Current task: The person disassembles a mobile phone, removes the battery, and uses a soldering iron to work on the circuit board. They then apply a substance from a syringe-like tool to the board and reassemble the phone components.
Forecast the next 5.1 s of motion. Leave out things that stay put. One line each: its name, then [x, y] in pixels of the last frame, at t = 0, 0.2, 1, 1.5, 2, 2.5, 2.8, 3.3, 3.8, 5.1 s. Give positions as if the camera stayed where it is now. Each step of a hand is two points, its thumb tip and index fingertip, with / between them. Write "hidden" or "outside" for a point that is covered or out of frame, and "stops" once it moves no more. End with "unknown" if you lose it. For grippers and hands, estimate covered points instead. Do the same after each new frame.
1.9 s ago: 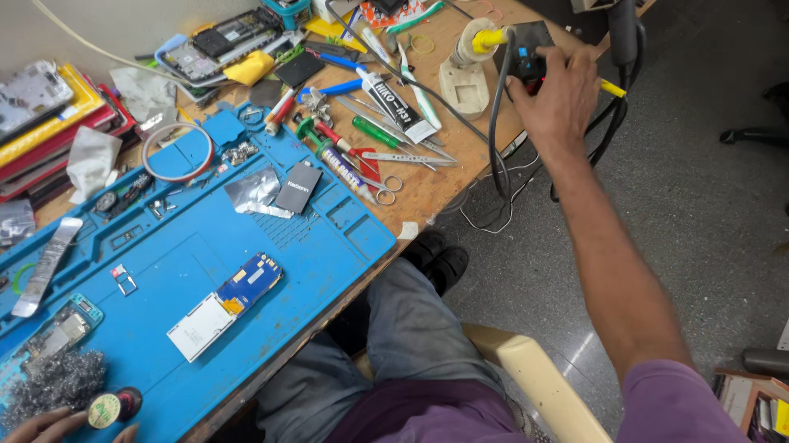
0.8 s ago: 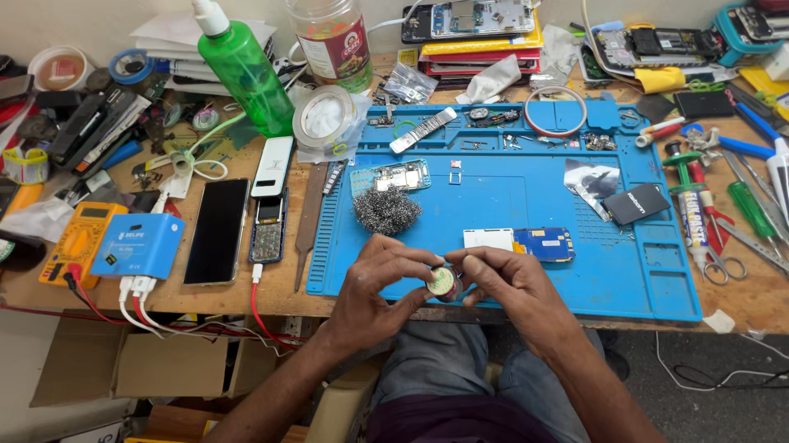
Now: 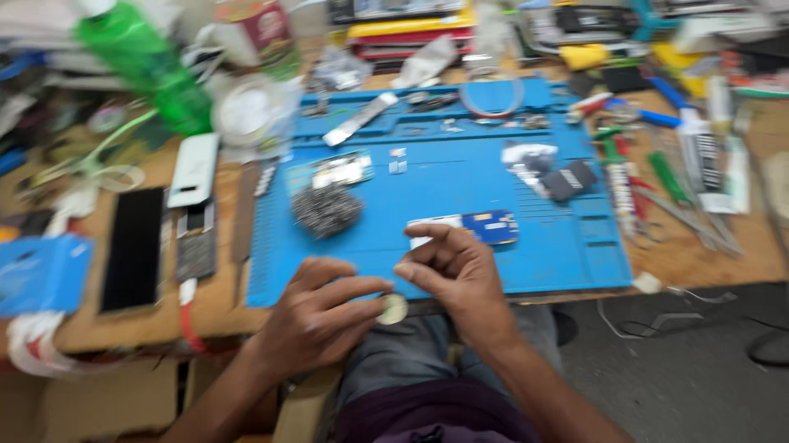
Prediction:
small solder wire spool: [392, 309] [374, 285] [363, 243] hidden hidden hidden hidden [365, 248] stops
blue keypad phone board with screen: [466, 229] [466, 229] [466, 229] [470, 231] [486, 227] [475, 231] [491, 234] [444, 212] [445, 218] [449, 188]
left hand: [375, 316]/[382, 302] [361, 298]/[366, 284] [355, 266]/[355, 238] [436, 264]/[443, 215] [482, 238]/[500, 189] [453, 242]/[461, 201] [471, 160]/[518, 214] [413, 184]/[456, 179] [416, 186]/[456, 188] [432, 161]/[452, 158]
right hand: [405, 268]/[407, 232] [449, 272]/[459, 241] [504, 243]/[515, 209] [499, 251]/[497, 196] [496, 248]/[506, 189] [503, 253]/[497, 206] [533, 243]/[511, 185] [484, 260]/[479, 247] [487, 264]/[470, 250] [557, 229]/[554, 209]

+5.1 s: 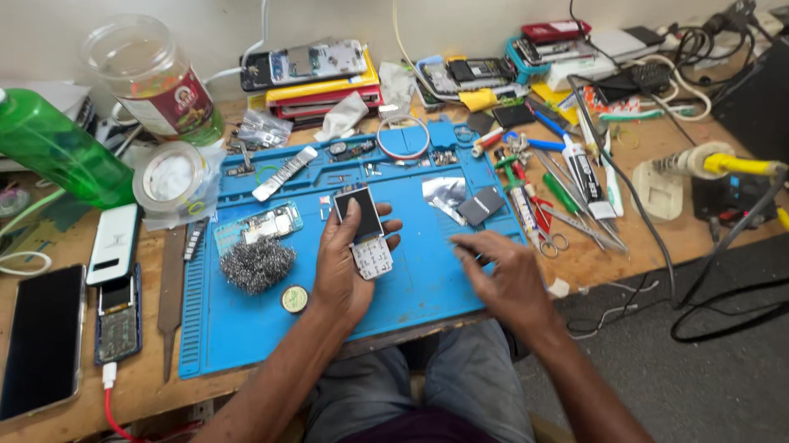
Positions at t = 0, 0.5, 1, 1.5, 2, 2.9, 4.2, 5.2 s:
blue keypad phone board with screen: [364, 231] [342, 246] [345, 243] [348, 246] [351, 247] [383, 266] [336, 264] [336, 264]
small motherboard with metal shields: [268, 225] [268, 225] [268, 225] [268, 225] [268, 225] [268, 225] [392, 184] [375, 199]
left hand: [342, 210]/[362, 204] [306, 227]/[337, 199] [315, 227]/[340, 200] [319, 226]/[347, 202] [324, 227]/[350, 204] [290, 239]/[280, 199] [385, 192]/[383, 168] [390, 215]/[395, 207]
right hand: [464, 253]/[458, 235] [395, 282]/[393, 264] [389, 285]/[385, 271] [388, 289]/[380, 276] [389, 289]/[383, 277] [414, 291]/[415, 251] [446, 224]/[453, 215] [448, 221]/[453, 213]

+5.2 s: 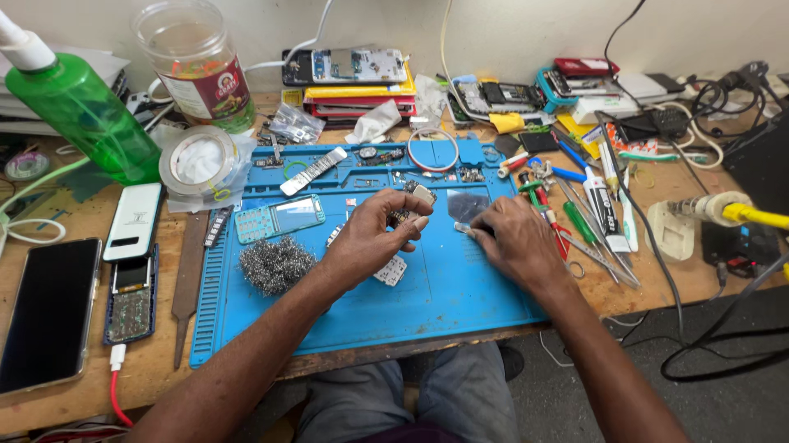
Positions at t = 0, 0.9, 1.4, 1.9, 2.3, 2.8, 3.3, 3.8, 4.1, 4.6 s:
small motherboard with metal shields: [414, 206] [422, 215] [431, 217] [432, 214] [426, 214] [413, 206] [424, 226] [429, 232] [428, 228] [425, 235]
narrow printed label sticker: [465, 229] [450, 234] [451, 237] [452, 240] [436, 248] [430, 235] [470, 226] [455, 249] [455, 237] hidden
white sticker backing strip: hidden [450, 234] [451, 236] [454, 240] [439, 251] [470, 302] [351, 318] stops
left hand: [426, 222]/[430, 216] [436, 234]/[431, 238] [446, 245]/[440, 238] [443, 242]/[441, 240] [436, 229]/[433, 239] [422, 215]/[425, 228] [425, 214]/[437, 206] [420, 231]/[427, 198] [423, 228]/[423, 200] [428, 224]/[420, 210]
right hand: [473, 236]/[479, 229] [471, 240]/[468, 222] [455, 245]/[465, 229] [452, 247]/[458, 238] [439, 260]/[445, 249] [501, 285]/[499, 260] [470, 235]/[472, 217] [460, 246]/[462, 231] [460, 239]/[456, 229] [454, 236]/[452, 231]

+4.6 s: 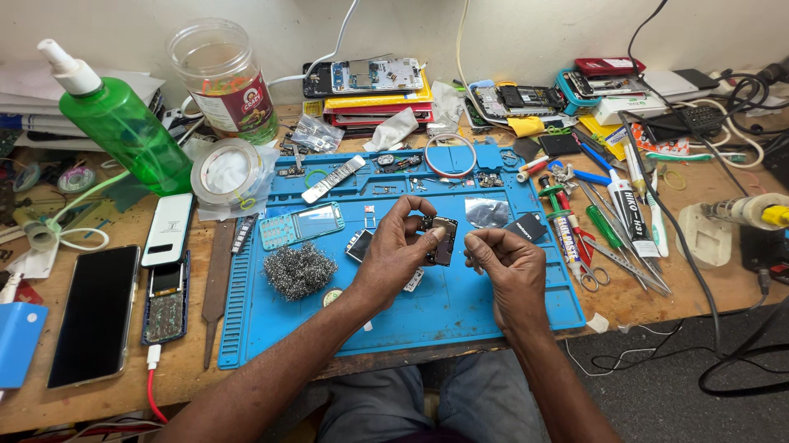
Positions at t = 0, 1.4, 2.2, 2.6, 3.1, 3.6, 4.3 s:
left hand: [443, 229]/[435, 215] [447, 234]/[437, 228] [451, 236]/[440, 226] [454, 242]/[442, 231] [446, 240]/[437, 228] stops
right hand: [469, 241]/[467, 236] [467, 239]/[464, 236] [467, 241]/[465, 235] [469, 244]/[468, 240] [463, 243]/[462, 234] [471, 247]/[465, 243] [464, 253]/[464, 256]

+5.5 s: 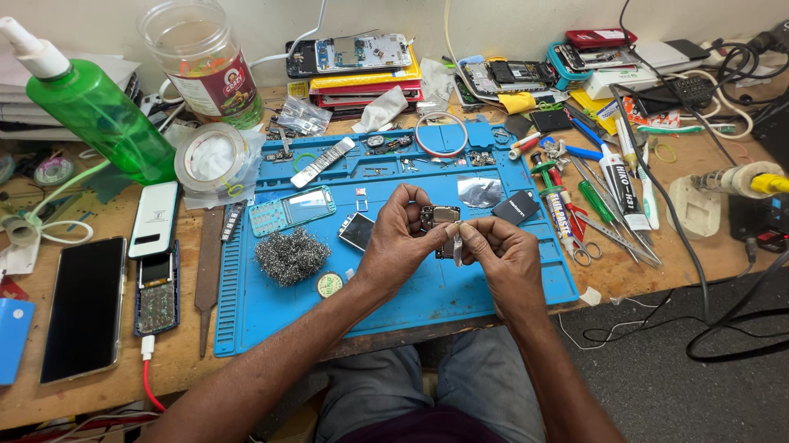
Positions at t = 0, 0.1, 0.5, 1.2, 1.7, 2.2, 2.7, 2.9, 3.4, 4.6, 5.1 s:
small motherboard with metal shields: [443, 230] [444, 230] [451, 229] [454, 233] [454, 232] [448, 226] [444, 220] [444, 212] [446, 234] [443, 220] [447, 221]
narrow printed label sticker: [457, 246] [458, 247] [468, 244] [471, 249] hidden hidden hidden [464, 217] [461, 230] [443, 211] [448, 215]
left hand: [453, 225]/[433, 209] [454, 225]/[435, 208] [456, 224]/[440, 209] [457, 227]/[443, 212] [458, 226]/[442, 212] [451, 218]/[434, 207] [446, 211]/[429, 201] [443, 207]/[424, 193] [453, 223]/[451, 222] [451, 218]/[447, 204] [455, 223]/[448, 207]
right hand: [463, 230]/[456, 231] [464, 229]/[456, 233] [470, 226]/[471, 223] [470, 230]/[468, 231] [469, 225]/[468, 226] [463, 227]/[461, 228] [462, 225]/[461, 215] [468, 225]/[467, 216] [460, 228]/[462, 221] [462, 213]/[476, 187] [464, 223]/[476, 196]

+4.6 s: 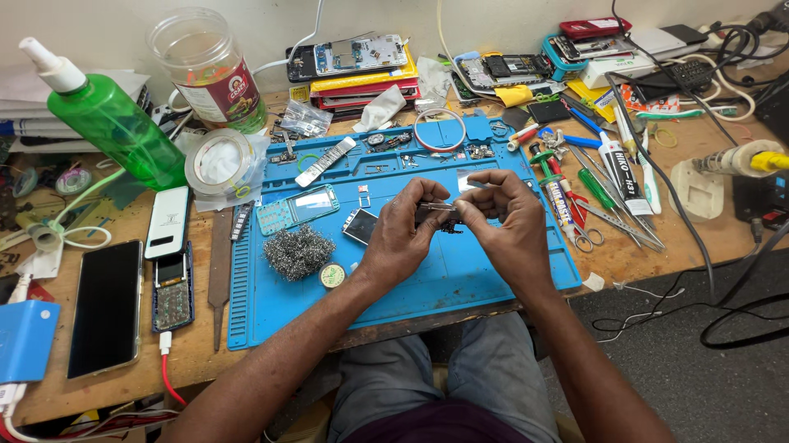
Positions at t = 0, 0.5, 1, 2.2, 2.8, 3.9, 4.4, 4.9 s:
small motherboard with metal shields: [440, 215] [444, 216] [449, 216] [447, 220] [441, 225] [441, 229] stops
narrow printed label sticker: [440, 207] [444, 209] [451, 213] [459, 219] [453, 227] [450, 233] stops
right hand: [458, 207]/[471, 181] [460, 216]/[469, 189] [469, 220]/[480, 197] [485, 203]/[481, 193] [471, 221]/[468, 214] [460, 231]/[464, 217] [456, 230]/[463, 212] [454, 231]/[460, 208]

